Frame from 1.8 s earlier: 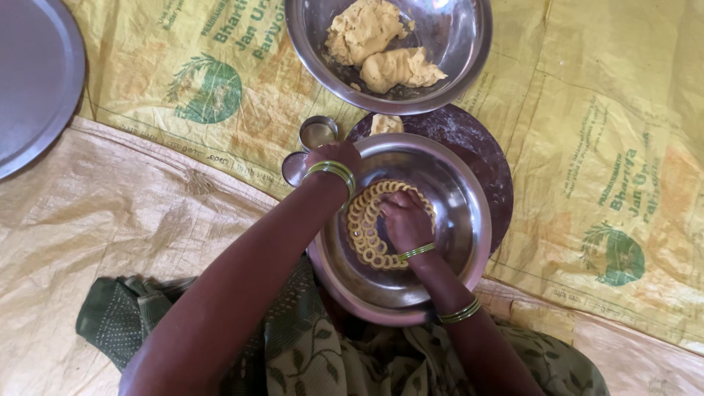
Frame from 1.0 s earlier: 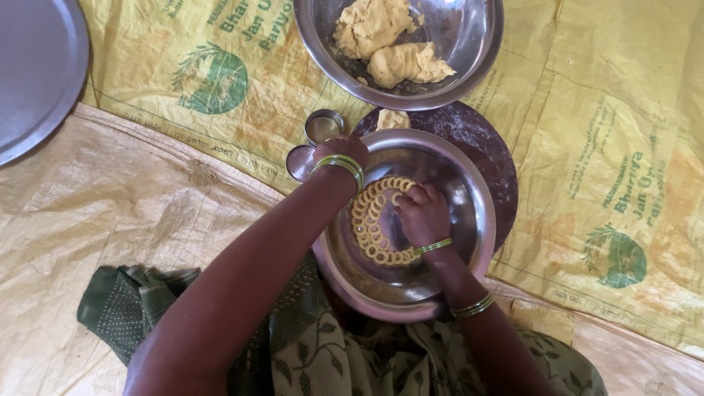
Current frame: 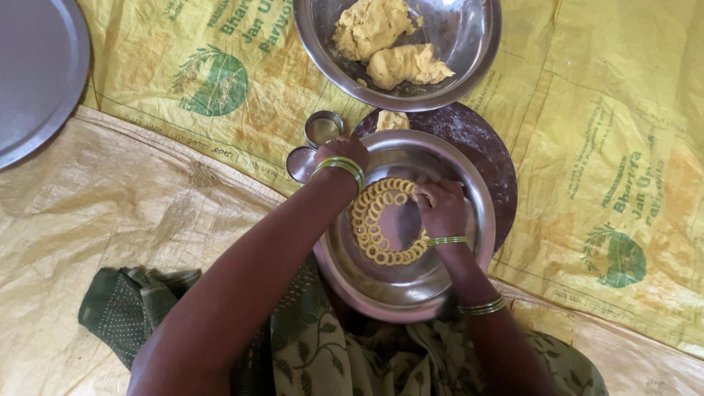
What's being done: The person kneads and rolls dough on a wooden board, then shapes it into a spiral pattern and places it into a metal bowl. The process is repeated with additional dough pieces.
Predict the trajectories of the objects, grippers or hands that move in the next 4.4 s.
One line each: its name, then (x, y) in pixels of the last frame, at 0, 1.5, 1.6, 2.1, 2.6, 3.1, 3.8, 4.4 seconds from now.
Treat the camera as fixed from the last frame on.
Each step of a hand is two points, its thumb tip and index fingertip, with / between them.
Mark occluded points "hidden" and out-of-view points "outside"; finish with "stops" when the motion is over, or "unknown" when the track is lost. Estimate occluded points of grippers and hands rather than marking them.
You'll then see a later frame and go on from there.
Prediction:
steel bowl with dough ring spiral: (404, 225) (402, 224) (399, 224) (378, 230) (377, 225) stops
small dough ring: hidden hidden hidden (481, 229) (489, 227) (381, 202) (373, 195) (375, 199)
left hand: (352, 163)/(347, 152) (348, 169)/(346, 160) (339, 183)/(340, 165) (315, 178)/(310, 154) (307, 177)/(306, 158) (306, 165)/(301, 148) stops
right hand: (414, 195)/(417, 190) (433, 197)/(433, 189) (457, 194)/(460, 187) (503, 232)/(506, 222) (498, 225)/(499, 220) (385, 200)/(388, 191) (379, 195)/(381, 190) (486, 235)/(488, 226)

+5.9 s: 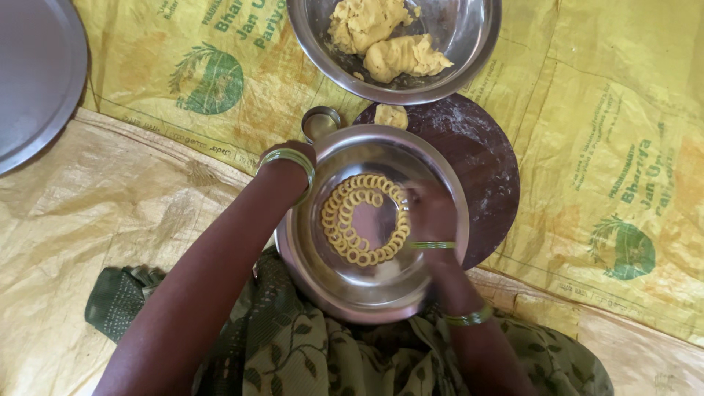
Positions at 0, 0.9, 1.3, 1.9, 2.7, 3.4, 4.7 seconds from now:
steel bowl with dough ring spiral: (372, 223) (382, 228) (393, 218) (389, 214) (393, 219) (393, 216) (421, 251)
small dough ring: hidden (479, 208) (433, 203) (365, 196) (367, 197) (369, 192) hidden
left hand: (303, 175)/(300, 159) (323, 166)/(314, 157) (320, 181)/(314, 153) (322, 172)/(312, 150) (322, 177)/(313, 153) (321, 177)/(311, 150) (323, 212)/(307, 193)
right hand: (408, 190)/(412, 184) (488, 210)/(488, 205) (428, 198)/(428, 191) (370, 197)/(372, 192) (373, 196)/(374, 189) (371, 194)/(382, 188) (488, 275)/(485, 268)

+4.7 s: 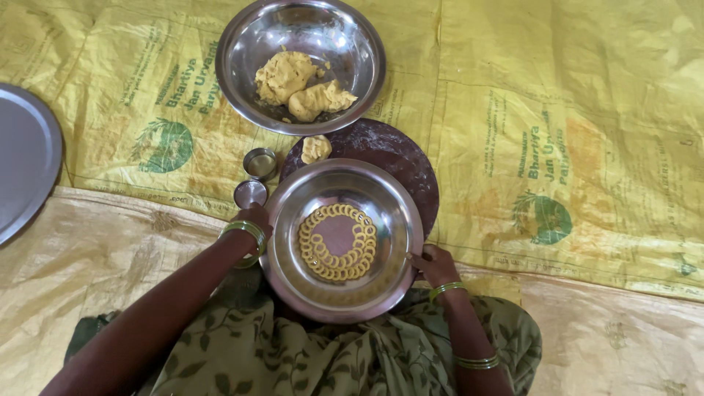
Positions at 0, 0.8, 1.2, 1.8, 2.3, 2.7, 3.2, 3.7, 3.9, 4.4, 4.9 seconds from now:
steel bowl with dough ring spiral: (342, 240) (433, 205) (506, 209) (496, 215) stops
yellow dough piece: (316, 148) (316, 148) (316, 148) (316, 148) (316, 148) (314, 178) (357, 213) (360, 209) (361, 207) stops
left hand: (265, 230)/(251, 219) (314, 215)/(309, 203) (321, 254)/(317, 249) (290, 220)/(292, 210) (300, 174)/(299, 148) (294, 172)/(298, 162) (308, 199)/(314, 195) (315, 214)/(318, 176) (315, 222)/(315, 174) (321, 211)/(317, 173) (322, 218)/(317, 175)
right hand: (410, 254)/(411, 252) (459, 256)/(460, 260) (490, 254)/(493, 258) (477, 256)/(463, 254) (309, 178)/(327, 156) (293, 173)/(313, 147) (325, 212)/(349, 183) (325, 193)/(336, 196) (327, 178)/(340, 186) (325, 234)/(340, 204) (326, 186)/(347, 159)

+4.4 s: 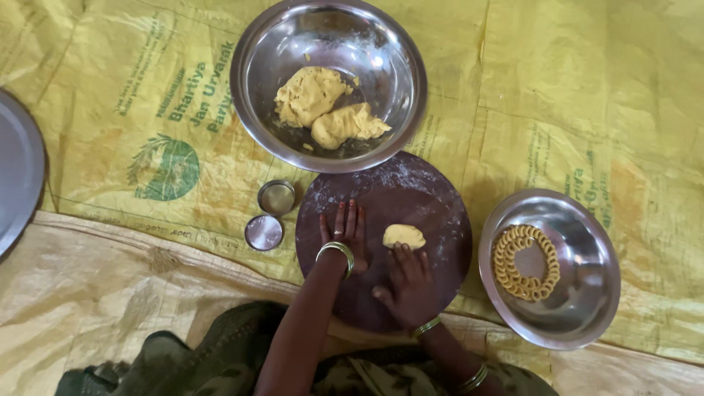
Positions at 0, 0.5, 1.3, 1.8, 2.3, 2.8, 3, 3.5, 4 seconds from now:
yellow dough piece: (404, 236) (400, 232) (395, 226) (401, 229) (391, 260) (394, 268) (403, 232) (406, 229) (401, 269)
left hand: (364, 252)/(359, 206) (365, 259)/(359, 208) (371, 160)/(369, 144) (338, 139)/(345, 121) (354, 153)/(365, 141) (345, 253)/(359, 207) (351, 252)/(363, 206) (351, 260)/(362, 209) (363, 257)/(374, 210)
right hand: (375, 287)/(392, 251) (372, 225)/(397, 195) (390, 187)/(414, 163) (380, 191)/(409, 168) (358, 259)/(375, 228) (356, 289)/(374, 253) (381, 210)/(400, 181) (406, 195)/(436, 178) (379, 300)/(393, 261)

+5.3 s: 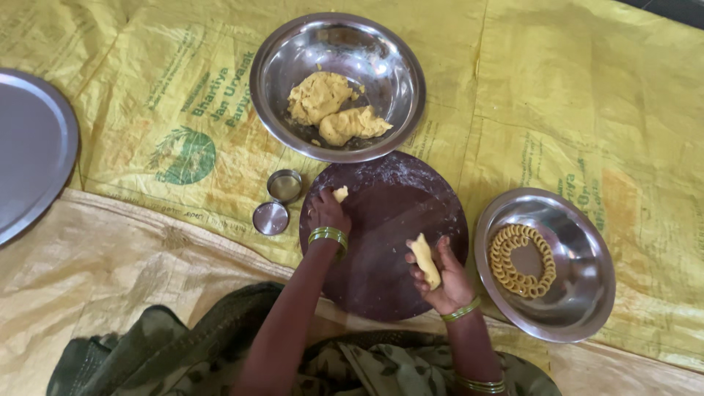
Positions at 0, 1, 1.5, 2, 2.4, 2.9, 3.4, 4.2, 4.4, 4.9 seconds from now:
yellow dough piece: (425, 261) (421, 254) (419, 254) (405, 244) (391, 227) stops
torn yellow dough strip: (340, 194) (336, 179) stops
left hand: (340, 215)/(328, 190) (356, 212)/(358, 195) stops
right hand: (449, 241)/(413, 245) (437, 236)/(419, 235) (421, 244)/(420, 225) (391, 238)/(413, 220) (412, 239)/(397, 211) (468, 237)/(435, 216) (437, 249)/(437, 244) (415, 249)/(410, 242) (414, 245)/(404, 248) (413, 237)/(385, 264)

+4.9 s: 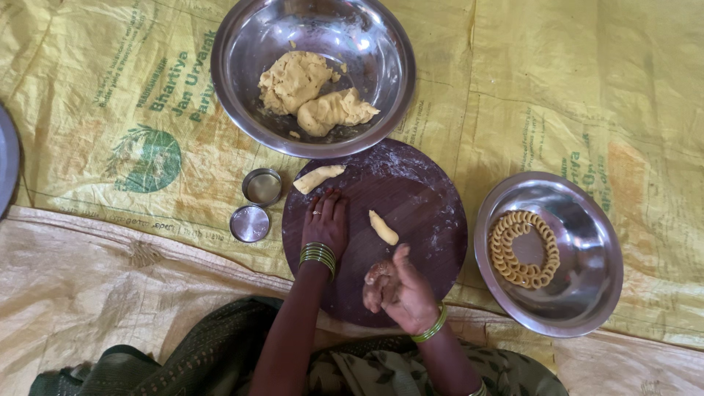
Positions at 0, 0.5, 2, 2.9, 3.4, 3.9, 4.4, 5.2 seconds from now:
yellow dough piece: (383, 228) (383, 228) (383, 228) (383, 228) (383, 228) (383, 228) (383, 228) (400, 232)
left hand: (342, 212)/(343, 197) (360, 215)/(370, 201) (293, 128)/(298, 100) (271, 109)/(276, 82) (282, 122)/(277, 109) (317, 129)/(310, 126) (394, 246)/(373, 205) (396, 242)/(399, 230)
right hand: (409, 250)/(379, 283) (402, 253)/(398, 255) (370, 262)/(361, 273) (369, 255)/(360, 264) (375, 252)/(365, 261) (376, 267)/(367, 276) (443, 266)/(433, 261) (456, 257)/(447, 249)

